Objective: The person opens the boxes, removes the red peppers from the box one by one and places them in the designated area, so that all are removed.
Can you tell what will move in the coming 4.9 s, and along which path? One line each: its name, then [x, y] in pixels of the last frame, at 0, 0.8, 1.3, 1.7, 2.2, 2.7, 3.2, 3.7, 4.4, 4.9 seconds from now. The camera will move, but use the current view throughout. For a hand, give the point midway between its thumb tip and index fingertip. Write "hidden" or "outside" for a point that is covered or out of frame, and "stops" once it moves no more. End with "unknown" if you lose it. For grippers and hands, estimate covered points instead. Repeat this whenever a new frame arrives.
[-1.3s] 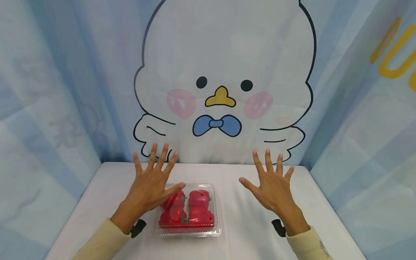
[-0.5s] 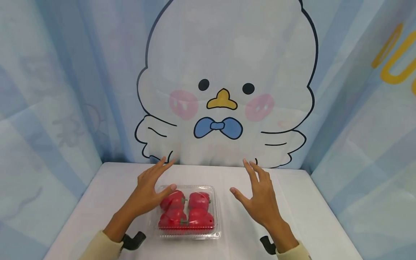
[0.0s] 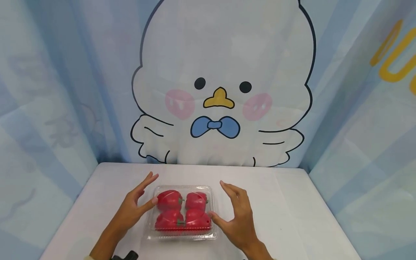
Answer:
clear plastic clamshell box lid: [183, 210] [183, 210] [183, 210] [183, 209] [182, 209] [181, 207] [180, 204] [180, 202] [179, 195] [181, 190]
left hand: [161, 184] [151, 198] [153, 201] [154, 201] [153, 201] [151, 201] [149, 201] [151, 204] [155, 210] [158, 208]
right hand: [216, 196] [176, 237] [176, 239] [179, 236] [180, 234] [180, 233] [180, 231] [180, 229] [184, 215] [185, 200]

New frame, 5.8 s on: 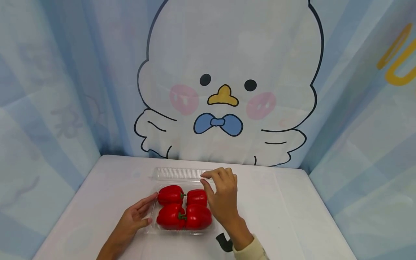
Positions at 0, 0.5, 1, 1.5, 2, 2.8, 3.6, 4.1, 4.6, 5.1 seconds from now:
clear plastic clamshell box lid: [186, 175] [186, 170] [185, 167] [186, 165] [188, 160] [186, 163] [187, 168] stops
right hand: [202, 177] [213, 171] [217, 166] [217, 164] [215, 162] [214, 166] [214, 170] [215, 165] [212, 177] [204, 196]

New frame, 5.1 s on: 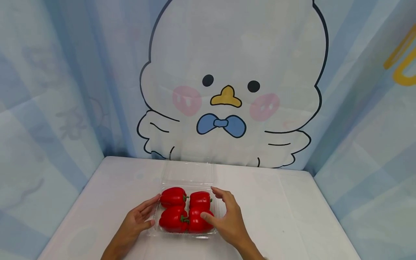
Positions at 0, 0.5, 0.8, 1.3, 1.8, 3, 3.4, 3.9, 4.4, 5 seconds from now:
red bell pepper: [201, 220] [201, 220] [201, 219] [201, 219] [202, 217] [224, 196] [230, 194] [235, 194] stops
right hand: [207, 198] [197, 214] [197, 216] [197, 216] [198, 214] [221, 194] [228, 191] [233, 191] stops

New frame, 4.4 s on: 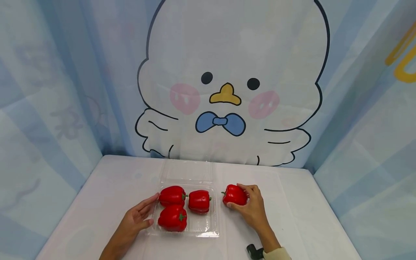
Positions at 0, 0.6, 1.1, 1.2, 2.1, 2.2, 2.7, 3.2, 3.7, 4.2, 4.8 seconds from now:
right hand: [233, 192] [235, 190] [232, 185] [230, 185] [204, 194] [202, 195] [197, 200] [198, 200] [198, 200] [199, 200] [203, 200]

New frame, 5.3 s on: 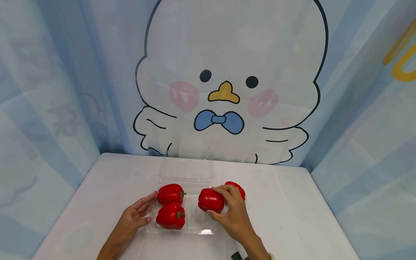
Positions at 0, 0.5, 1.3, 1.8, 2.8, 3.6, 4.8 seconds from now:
red bell pepper: [211, 200] [222, 204] [233, 213] [234, 217] [231, 219] stops
right hand: [210, 199] [221, 202] [233, 211] [234, 214] [229, 217] [226, 209] [198, 203]

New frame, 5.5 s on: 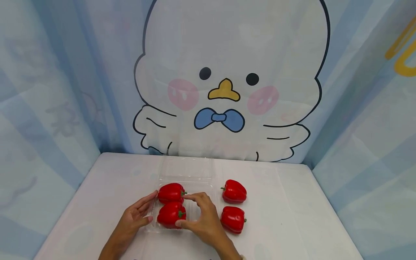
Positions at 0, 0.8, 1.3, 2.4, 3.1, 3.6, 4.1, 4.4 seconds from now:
red bell pepper: [172, 215] [171, 214] [172, 214] [176, 210] [188, 201] [198, 195] [208, 189] [215, 188]
right hand: [181, 206] [171, 210] [171, 209] [176, 205] [188, 199] [199, 193] [210, 187] [217, 187]

